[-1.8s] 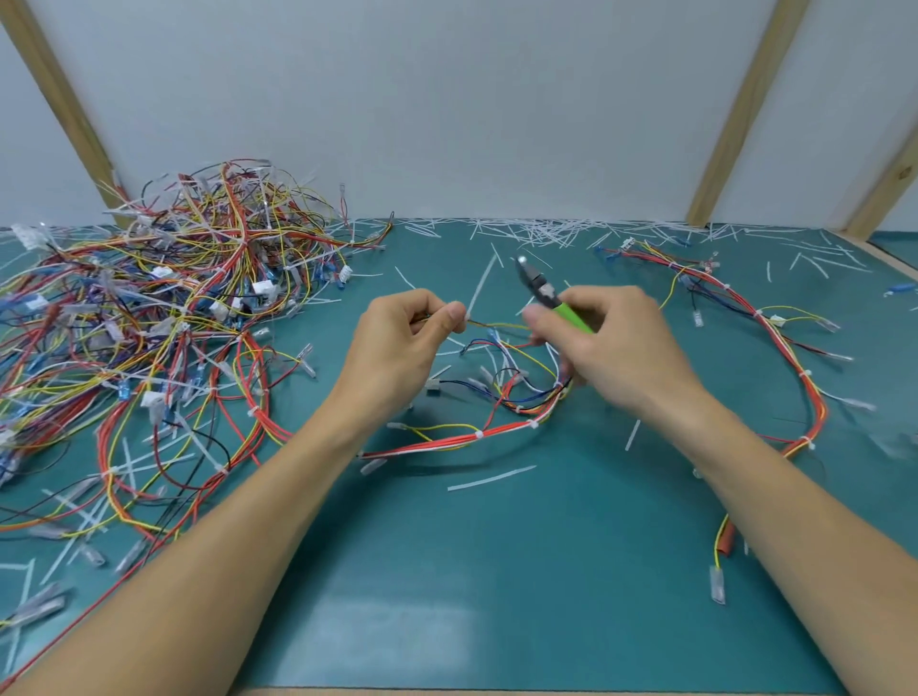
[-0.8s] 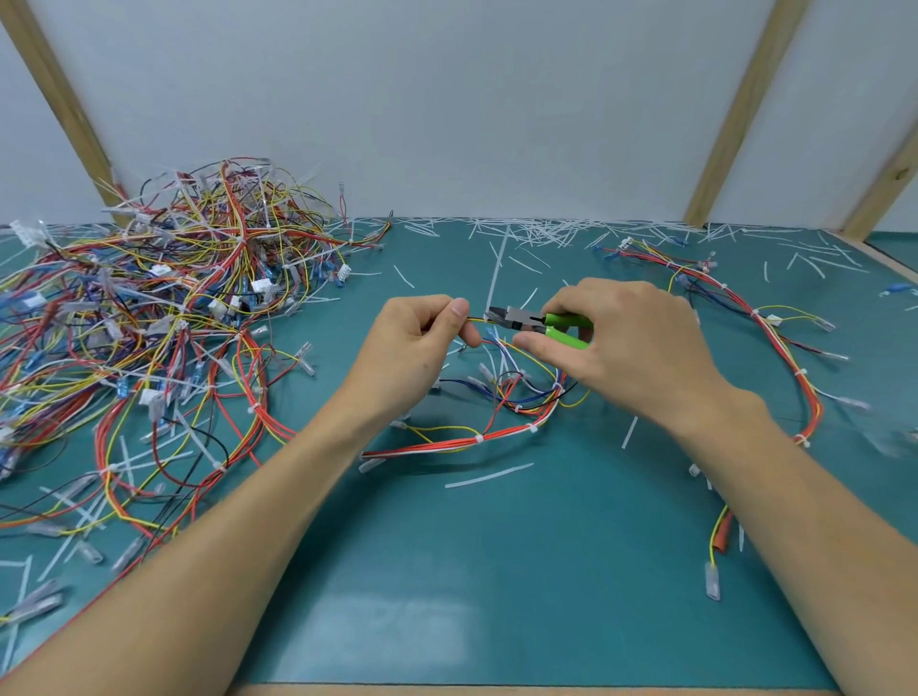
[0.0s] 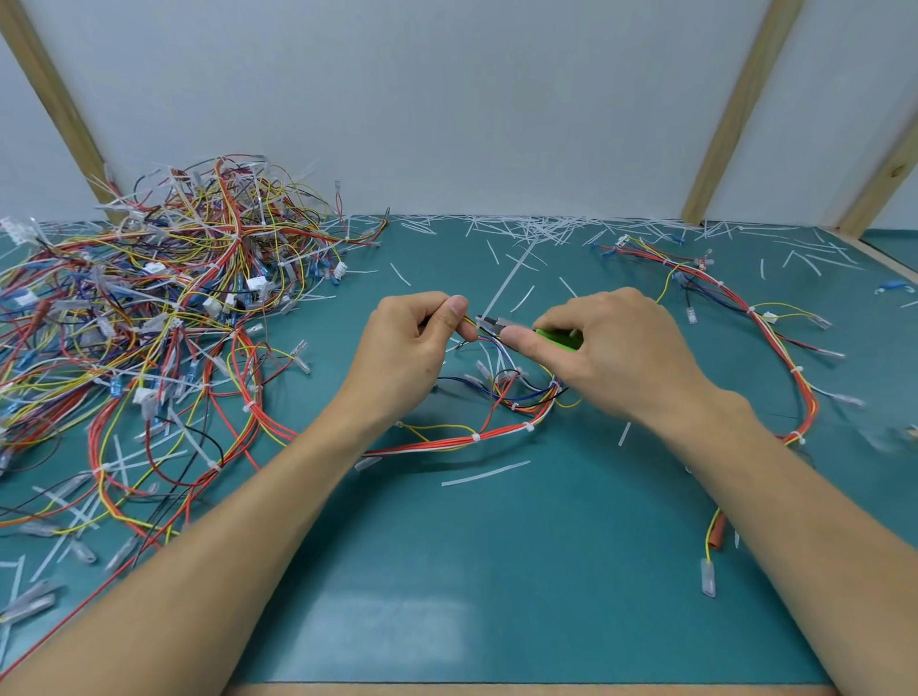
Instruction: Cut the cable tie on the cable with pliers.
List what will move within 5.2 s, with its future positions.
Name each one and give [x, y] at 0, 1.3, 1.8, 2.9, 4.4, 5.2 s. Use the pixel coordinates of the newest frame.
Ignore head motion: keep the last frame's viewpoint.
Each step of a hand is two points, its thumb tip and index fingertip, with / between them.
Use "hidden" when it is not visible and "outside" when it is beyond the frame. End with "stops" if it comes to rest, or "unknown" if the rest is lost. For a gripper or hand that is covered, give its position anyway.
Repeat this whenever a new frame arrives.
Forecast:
green-handled cutting pliers: [542, 336] [541, 342] [541, 341] [542, 341] [556, 288] [584, 293]
tied multicolor wire harness: [519, 422] [523, 422] [525, 423] [524, 423] [525, 422] [536, 413]
left hand: [457, 293]/[473, 335] [457, 294]/[472, 337] [456, 294]/[469, 337] [456, 295]/[469, 339] [455, 292]/[473, 335] [368, 264]/[419, 270]
right hand: [507, 325]/[549, 356] [504, 327]/[564, 363] [503, 327]/[562, 363] [504, 326]/[563, 366] [530, 277]/[555, 322] [541, 297]/[550, 312]

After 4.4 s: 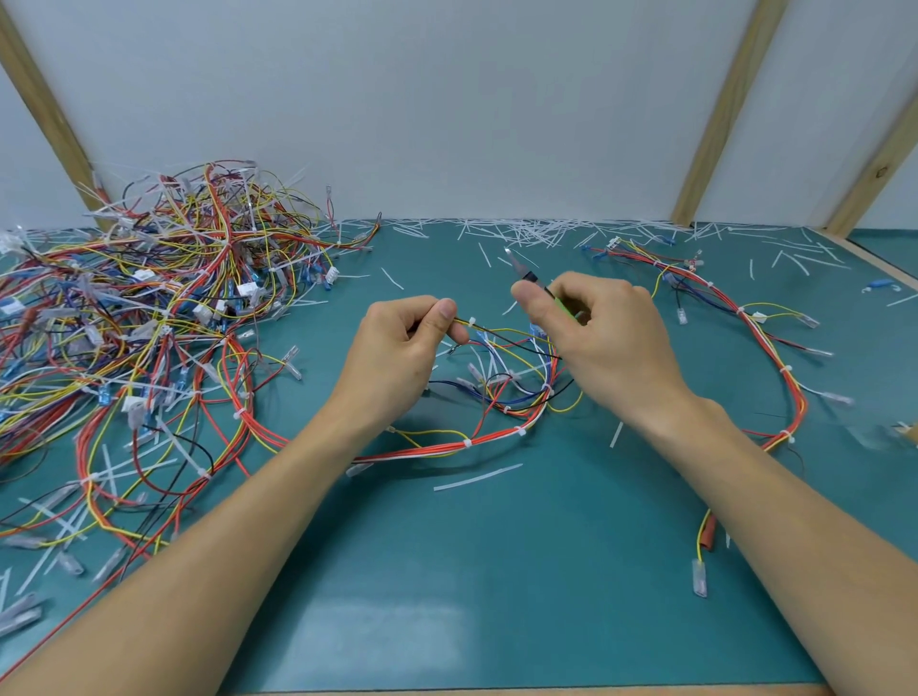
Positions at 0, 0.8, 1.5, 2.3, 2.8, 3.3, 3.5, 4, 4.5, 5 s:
green-handled cutting pliers: [545, 291] [573, 296] [560, 298] [602, 284] [547, 347] [641, 256] [641, 252] [584, 290] [565, 295] [538, 313]
tied multicolor wire harness: [516, 425] [528, 416] [521, 424] [493, 392] [484, 396] [530, 334] [541, 334] [521, 369] [514, 370] [487, 382]
left hand: [445, 296]/[463, 339] [357, 269]/[409, 275] [523, 374]/[532, 370] [404, 277]/[414, 300] [408, 263]/[413, 288] [425, 283]/[433, 295] [444, 284]/[446, 301] [450, 278]/[426, 299] [519, 345]/[504, 319] [494, 320]/[483, 323]
right hand: [519, 280]/[546, 325] [531, 300]/[540, 315] [513, 295]/[504, 304] [567, 295]/[563, 291] [512, 353]/[510, 358] [577, 262]/[585, 238] [580, 255]/[591, 230] [528, 302]/[544, 280] [513, 309]/[525, 292] [496, 327]/[480, 291]

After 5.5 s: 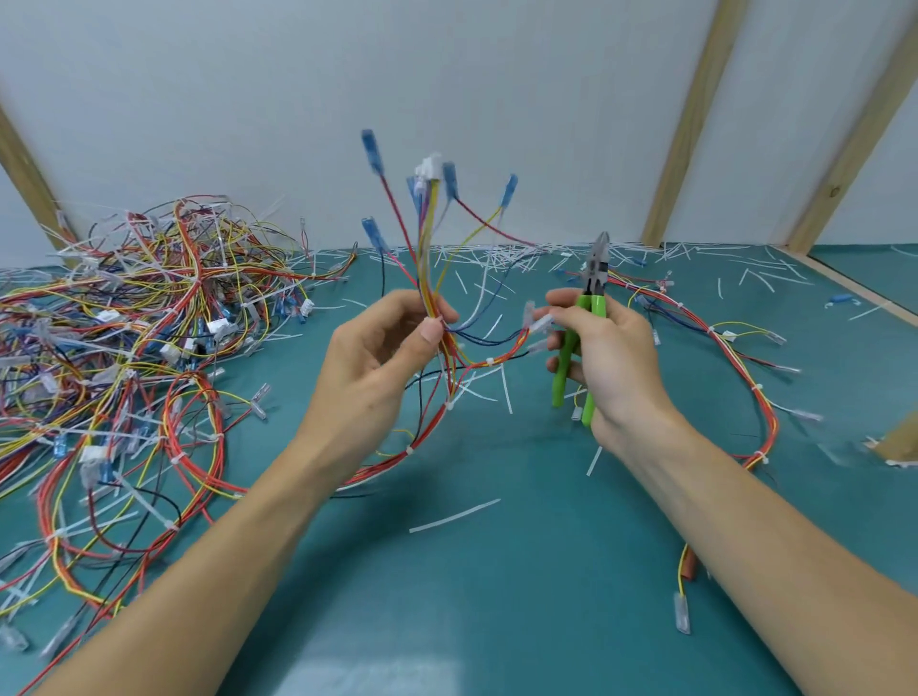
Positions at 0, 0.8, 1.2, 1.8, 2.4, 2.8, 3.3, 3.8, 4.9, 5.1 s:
green-handled cutting pliers: [590, 309] [580, 311] [579, 308] [489, 376] [568, 331] [600, 326] [573, 320] [568, 322] [503, 424] [512, 437]
tied multicolor wire harness: [449, 390] [415, 376] [423, 374] [438, 409] [553, 391] [579, 388] [526, 399] [514, 400] [427, 374] [445, 371]
left hand: [439, 326]/[456, 318] [386, 298]/[403, 293] [393, 298]/[408, 303] [433, 318]/[441, 315] [358, 305]/[381, 277] [310, 287]/[349, 288] [403, 319]/[408, 296] [522, 436]/[498, 449] [430, 348]/[446, 322] [450, 353]/[463, 317]
right hand: [549, 318]/[548, 301] [537, 285]/[535, 299] [526, 295]/[550, 288] [436, 394]/[455, 394] [521, 314]/[533, 325] [556, 285]/[535, 295] [521, 305]/[503, 292] [520, 304]/[511, 286] [464, 431]/[480, 396] [466, 357]/[454, 367]

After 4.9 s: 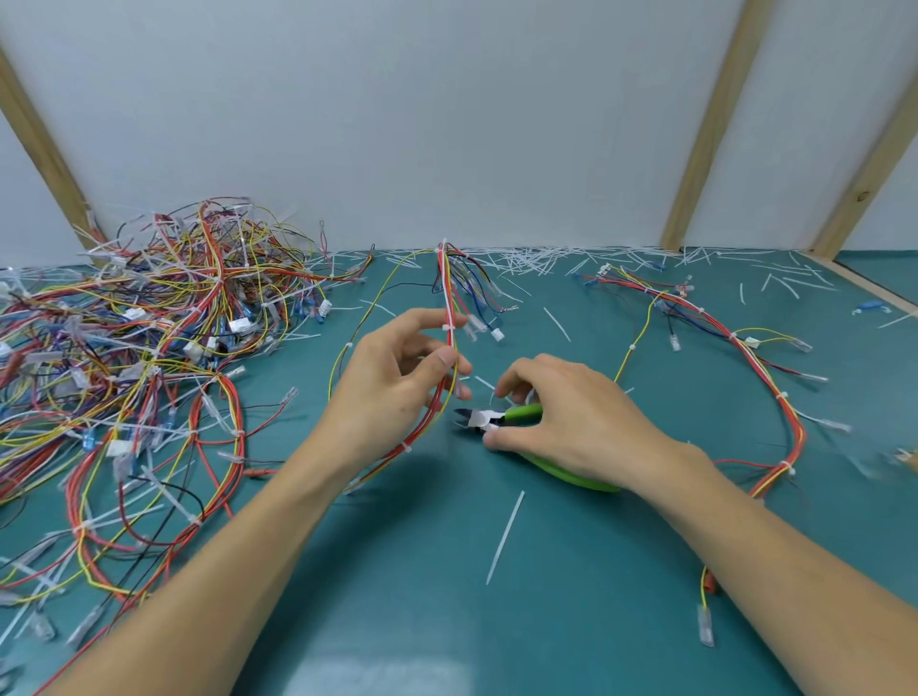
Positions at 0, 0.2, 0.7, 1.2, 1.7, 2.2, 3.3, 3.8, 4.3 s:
tied multicolor wire harness: [446, 376] [459, 371] [515, 340] [566, 315] [608, 327] [578, 360] [540, 385] [595, 395] [648, 323]
left hand: [449, 350]/[466, 324] [469, 356]/[483, 319] [467, 369]/[500, 343] [489, 383]/[524, 382] [456, 333]/[542, 376] [418, 318]/[450, 351] [477, 343]/[488, 365] [490, 337]/[490, 336] [452, 246]/[462, 259]
right hand: [481, 434]/[498, 399] [485, 359]/[473, 369] [519, 327]/[514, 342] [582, 283]/[566, 306] [600, 302]/[583, 311] [522, 314]/[516, 350] [532, 319]/[521, 333] [495, 337]/[490, 358] [453, 401]/[444, 430]

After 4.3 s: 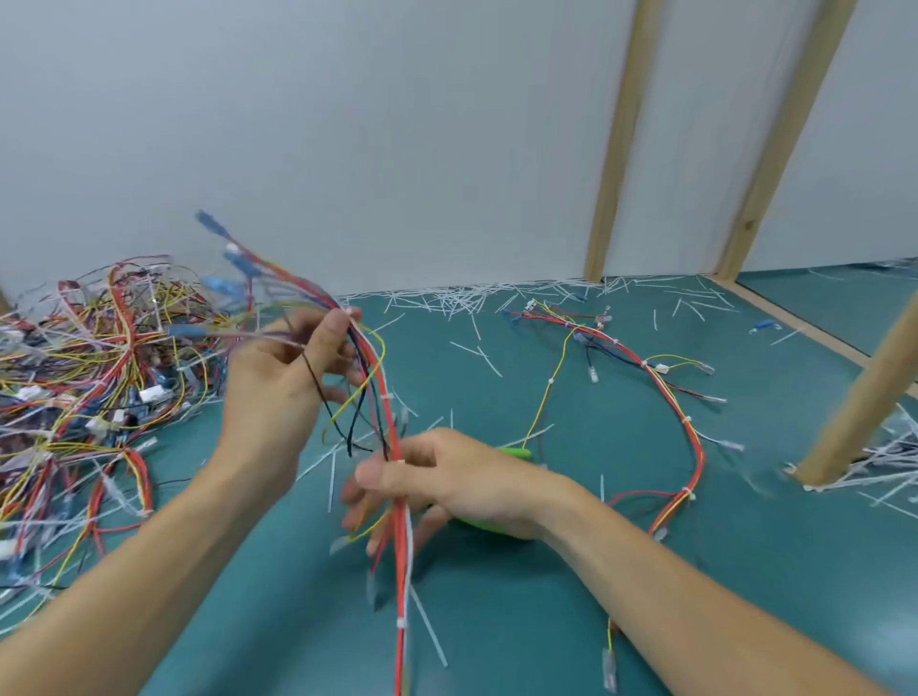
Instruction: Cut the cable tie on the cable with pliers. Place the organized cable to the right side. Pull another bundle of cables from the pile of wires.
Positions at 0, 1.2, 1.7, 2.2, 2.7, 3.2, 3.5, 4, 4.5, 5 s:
green-handled cutting pliers: [499, 491] [499, 491] [499, 491] [451, 483] [413, 469] [426, 482] stops
tied multicolor wire harness: [394, 452] [590, 320] [677, 409] [615, 342] stops
tied multicolor wire harness: hidden hidden hidden hidden hidden [52, 383] outside [290, 403] [390, 415] [174, 353]
left hand: [346, 312]/[359, 322] [549, 196]/[555, 197] [590, 325]/[615, 322] [381, 368]/[404, 363] [199, 414]/[211, 412] [87, 385]/[58, 402] outside [282, 400]/[291, 392] [68, 411]/[108, 394] [4, 361]/[37, 354]
right hand: [354, 467]/[349, 496] [666, 263]/[670, 261] [602, 333]/[592, 316] [450, 441]/[442, 440] [435, 447]/[437, 451] [437, 426]/[440, 438] [437, 420]/[438, 433] [418, 393]/[408, 359] [184, 420]/[157, 375] [157, 322]/[155, 333]

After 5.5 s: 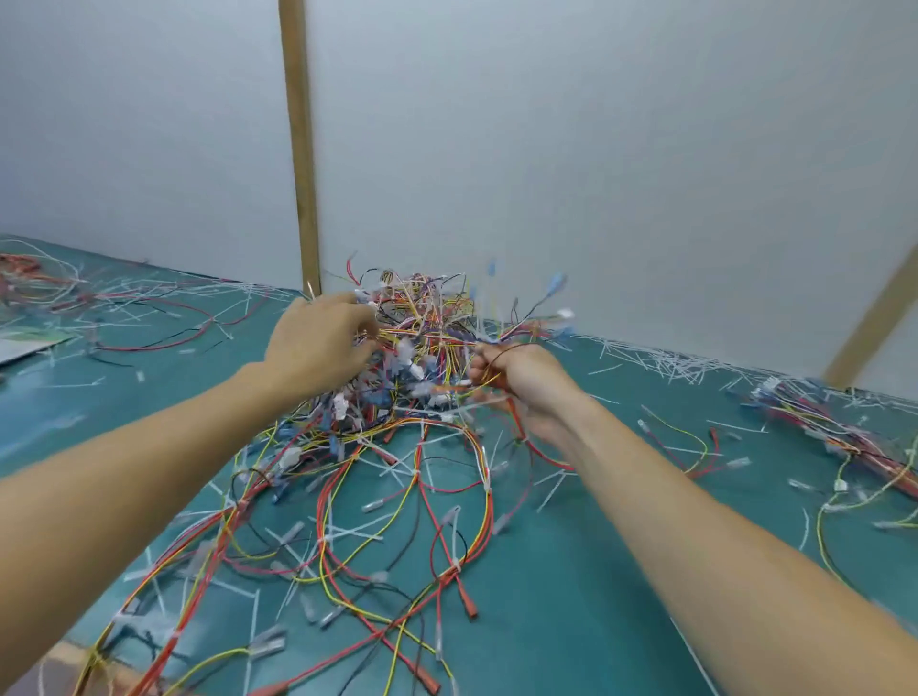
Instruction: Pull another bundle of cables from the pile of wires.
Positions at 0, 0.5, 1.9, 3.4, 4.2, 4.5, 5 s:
tied multicolor wire harness: [519, 423] [512, 408] [594, 388] [738, 426] [751, 325] [731, 434] [699, 479]
left hand: [375, 339]/[375, 333] [398, 336]/[401, 344] [456, 259]/[464, 270] [533, 399]/[561, 369] [639, 245]/[656, 265] [668, 466]/[640, 450] [560, 500]/[559, 475]
right hand: [496, 346]/[486, 346] [505, 357]/[493, 354] [590, 309]/[597, 302] [752, 344]/[760, 332] [905, 292]/outside [787, 364]/[802, 345] [740, 436]/[765, 457]

